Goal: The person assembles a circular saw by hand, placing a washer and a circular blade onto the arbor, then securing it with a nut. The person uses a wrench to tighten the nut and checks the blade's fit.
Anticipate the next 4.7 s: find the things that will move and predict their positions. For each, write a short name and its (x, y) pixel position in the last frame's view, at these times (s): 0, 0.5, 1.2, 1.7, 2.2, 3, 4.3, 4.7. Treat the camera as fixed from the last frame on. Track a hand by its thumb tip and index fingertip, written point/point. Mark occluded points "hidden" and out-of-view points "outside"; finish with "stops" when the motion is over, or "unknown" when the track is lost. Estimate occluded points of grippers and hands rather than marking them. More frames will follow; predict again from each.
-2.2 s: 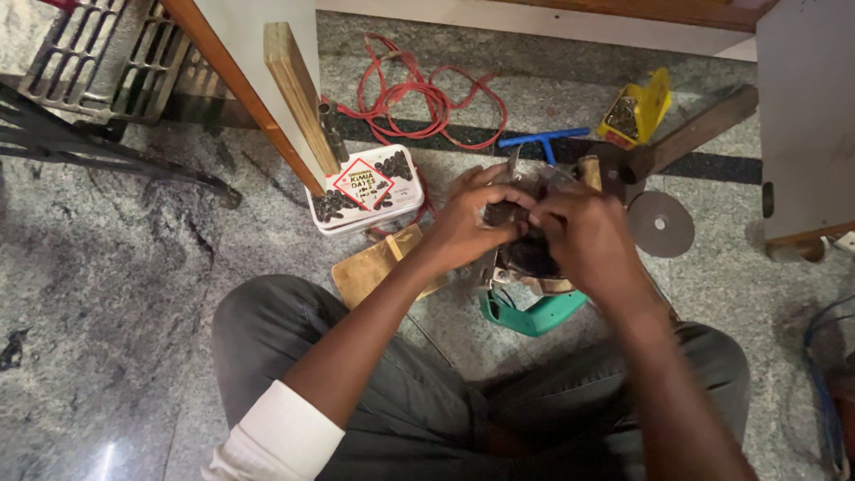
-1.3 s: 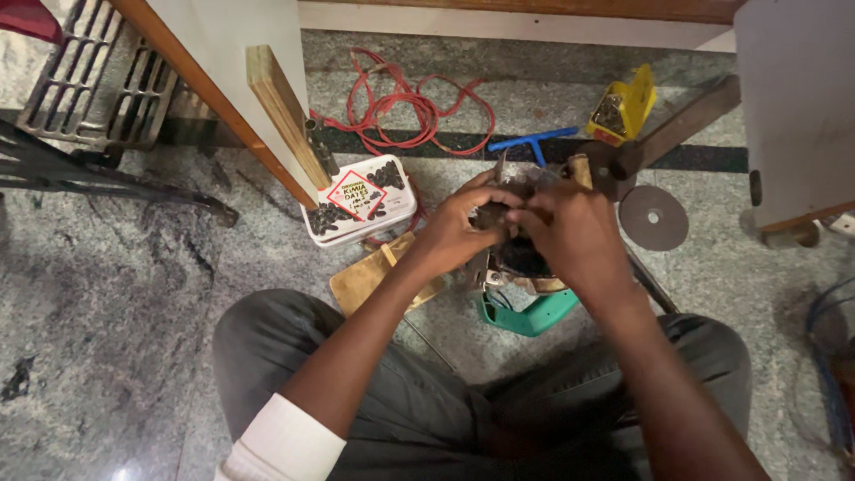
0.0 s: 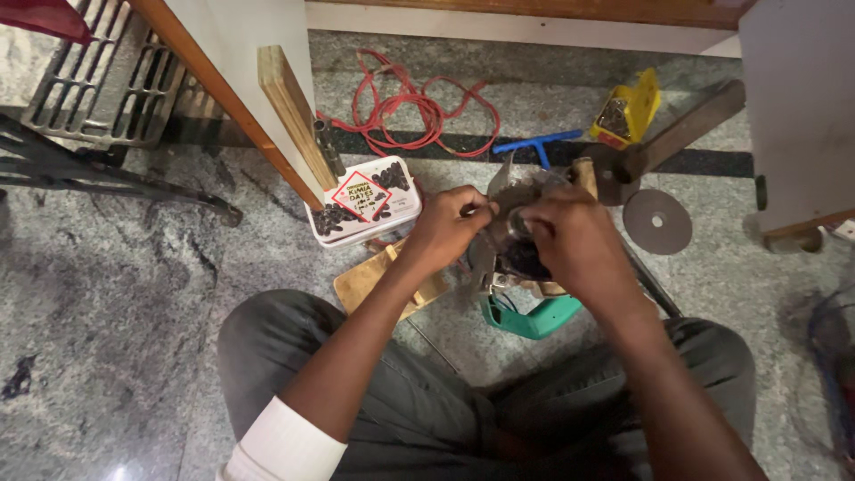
green circular saw: (528, 265) (528, 255) (530, 251) (530, 252) (532, 260) (526, 239) (539, 235) (540, 259)
toothed circular saw blade: (509, 211) (515, 216) (516, 213) (515, 215) (514, 220) (516, 214) (522, 228) (519, 223)
left hand: (492, 211)/(486, 216) (493, 209)/(482, 214) (497, 211)/(482, 223) (495, 212)/(480, 227) (500, 216)/(482, 234) (501, 223)/(484, 237) (504, 214)/(483, 231) (497, 221)/(476, 234)
right hand: (526, 222)/(526, 213) (523, 236)/(545, 199) (535, 230)/(545, 209) (531, 228)/(541, 209) (529, 224)/(528, 210) (524, 230)/(539, 211) (570, 223)/(573, 212) (622, 264)/(625, 257)

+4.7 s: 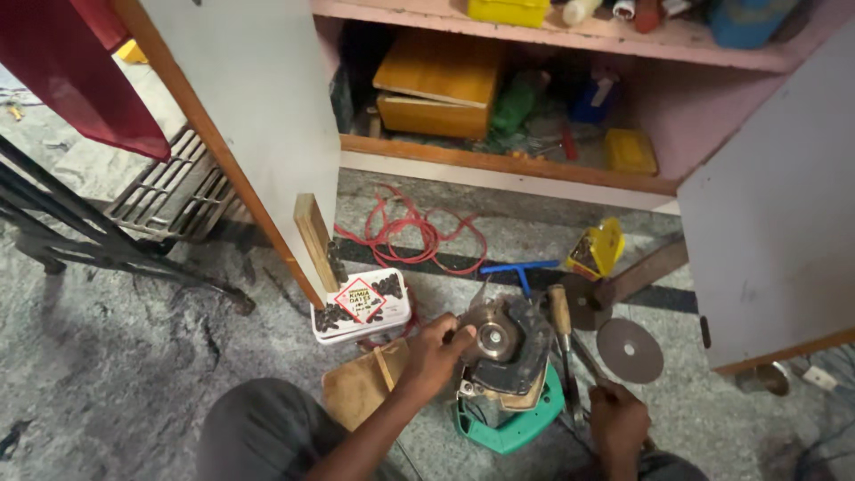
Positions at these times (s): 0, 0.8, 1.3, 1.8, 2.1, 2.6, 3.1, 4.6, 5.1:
green circular saw: (508, 370) (512, 365) (506, 370) (503, 370) (494, 366) (491, 366) (475, 373) (500, 367) (502, 366)
blue T-handle socket wrench: (526, 291) (526, 291) (542, 302) (660, 268) (550, 254) (529, 258) (524, 277) (510, 251) (492, 254)
small metal arbor nut: (494, 338) (494, 338) (494, 338) (494, 338) (494, 338) (489, 340) hidden (478, 331) (478, 327)
left hand: (472, 330)/(454, 339) (472, 331)/(467, 342) (467, 328)/(461, 334) (468, 321)/(467, 313) (462, 320)/(461, 311) (464, 321)/(456, 333) (479, 343)/(473, 310) (475, 311)/(466, 335) (476, 314)/(464, 342)
right hand: (597, 388)/(600, 382) (545, 374)/(550, 374) (571, 358)/(561, 357) (673, 276)/(628, 304) (569, 253)/(547, 283) (544, 284)/(540, 296) (570, 298)/(535, 238) (586, 215)/(610, 220) (567, 219)/(591, 230)

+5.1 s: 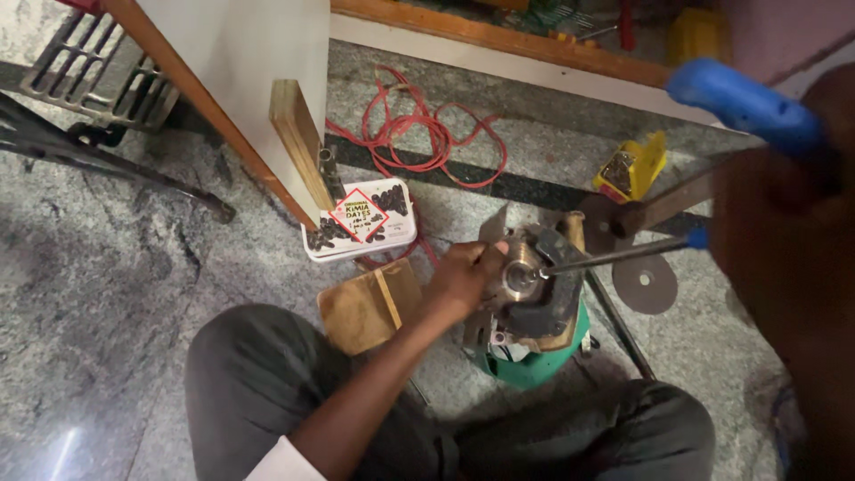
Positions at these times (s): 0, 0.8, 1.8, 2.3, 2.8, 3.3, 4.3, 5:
green circular saw: (530, 305) (539, 296) (539, 268) (544, 301) (535, 299) (538, 303) (531, 299) (538, 293)
blue T-handle socket wrench: (681, 242) (722, 247) (648, 256) (611, 293) (501, 213) stops
toothed circular saw blade: (521, 274) (526, 269) (520, 275) (519, 286) (510, 305) (511, 309) (508, 308) (514, 292)
small metal nail: hidden hidden hidden hidden hidden hidden (628, 177) (605, 197)
left hand: (505, 247)/(487, 276) (506, 258)/(495, 270) (508, 267)/(494, 261) (502, 277)/(490, 281) (491, 298)/(481, 292) (490, 304)/(474, 302) (483, 306)/(470, 305) (497, 282)/(478, 283)
right hand: (720, 159)/(738, 173) (705, 177)/(683, 208) (604, 179)/(637, 153) (620, 313)/(659, 308) (630, 189)/(648, 171) (643, 191)/(640, 183) (636, 175)/(631, 172) (628, 198)/(623, 196)

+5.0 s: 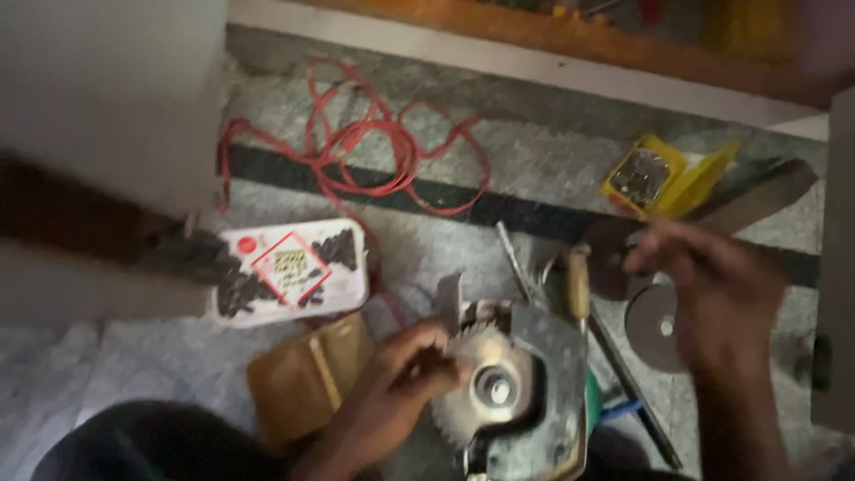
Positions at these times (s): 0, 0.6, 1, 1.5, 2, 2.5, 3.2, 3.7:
green circular saw: (518, 394) (501, 390) (489, 392) (490, 394) (493, 386) (489, 386) (484, 394) (489, 401)
toothed circular saw blade: (485, 389) (479, 364) (479, 367) (478, 369) (483, 360) (479, 362) (474, 365) (482, 375)
small metal nail: (628, 243) (470, 425) (455, 430) (452, 419) (470, 417) (462, 430) (447, 437) hidden
left hand: (462, 374)/(437, 371) (459, 350)/(445, 335) (459, 355)/(443, 334) (457, 358)/(442, 337) (459, 363)/(444, 348) (457, 364)/(441, 350) (452, 351)/(440, 340) (462, 381)/(444, 367)
right hand: (662, 251)/(654, 244) (476, 440)/(484, 421) (456, 442)/(466, 435) (455, 435)/(464, 435) (472, 439)/(480, 429) (462, 448)/(473, 434) (451, 458)/(459, 427) (487, 477)/(489, 475)

